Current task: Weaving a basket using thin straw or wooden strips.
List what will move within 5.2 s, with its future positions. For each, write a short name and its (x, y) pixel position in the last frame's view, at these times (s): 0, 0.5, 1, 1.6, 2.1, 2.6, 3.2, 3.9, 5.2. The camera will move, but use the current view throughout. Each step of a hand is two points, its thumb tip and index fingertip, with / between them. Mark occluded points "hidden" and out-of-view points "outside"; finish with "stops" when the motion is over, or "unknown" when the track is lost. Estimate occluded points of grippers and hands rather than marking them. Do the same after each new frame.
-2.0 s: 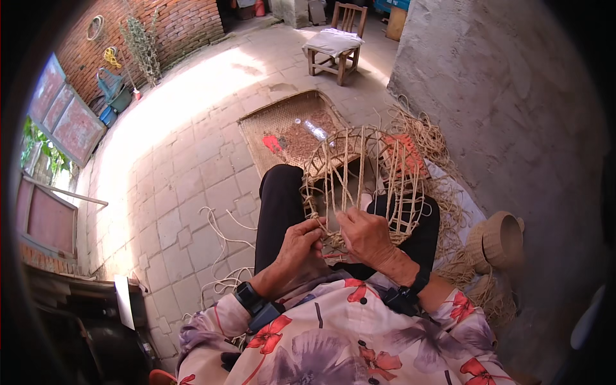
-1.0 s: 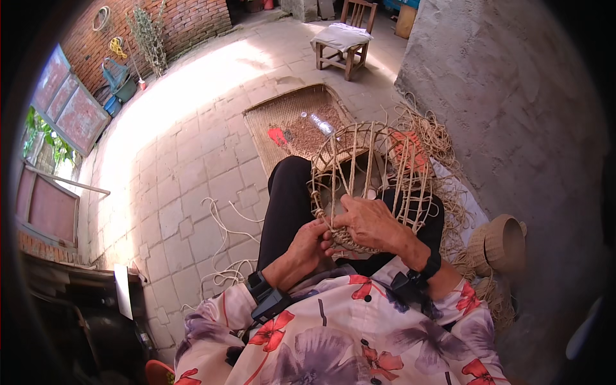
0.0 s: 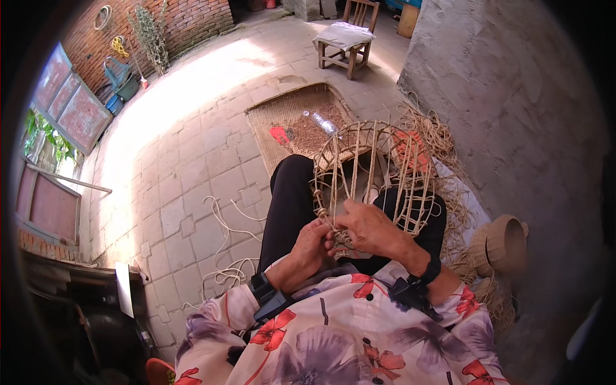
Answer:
long straw weaving strand: (330, 227) (329, 223) (336, 219) (252, 265) (306, 271) (311, 270) (312, 270) (312, 269) (320, 268)
left hand: (331, 225)/(333, 226) (330, 225)/(331, 227) (334, 229)/(329, 212) (134, 264)/(135, 263) (286, 225)/(293, 216) (327, 222)/(326, 219) (328, 231)/(326, 221) (327, 233)/(325, 221) (332, 227)/(333, 222)
right hand: (346, 231)/(339, 224) (334, 211)/(339, 209) (338, 213)/(340, 223) (351, 223)/(348, 235) (340, 260)/(342, 257) (349, 262)/(349, 262) (334, 263)/(335, 260) (327, 262)/(328, 260) (346, 221)/(340, 194)

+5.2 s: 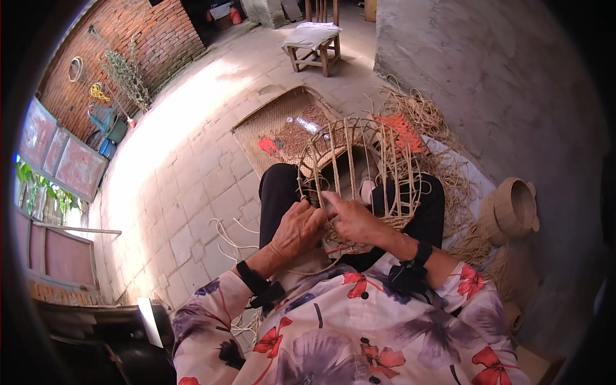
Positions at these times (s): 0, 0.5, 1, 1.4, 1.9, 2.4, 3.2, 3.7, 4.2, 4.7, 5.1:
long straw weaving strand: (318, 269) (329, 253) (441, 196) (443, 254) (336, 248) (341, 246) (324, 250) (345, 256) (343, 257) (345, 257) (325, 225)
left hand: (323, 228)/(321, 223) (324, 231)/(320, 226) (317, 230)/(310, 223) (313, 231)/(307, 224) (317, 234)/(312, 228) (316, 232)/(314, 229) (318, 235)/(317, 229) (321, 233)/(322, 224) (324, 231)/(321, 227) (325, 233)/(321, 225) (322, 233)/(319, 222)
right hand: (335, 220)/(325, 195) (327, 222)/(325, 202) (515, 166)/(519, 163) (542, 229)/(544, 217) (355, 227)/(358, 221) (360, 227)/(359, 227) (330, 257)/(329, 251) (337, 217)/(328, 213) (345, 225)/(335, 232) (336, 229)/(334, 225) (327, 228)/(327, 214)

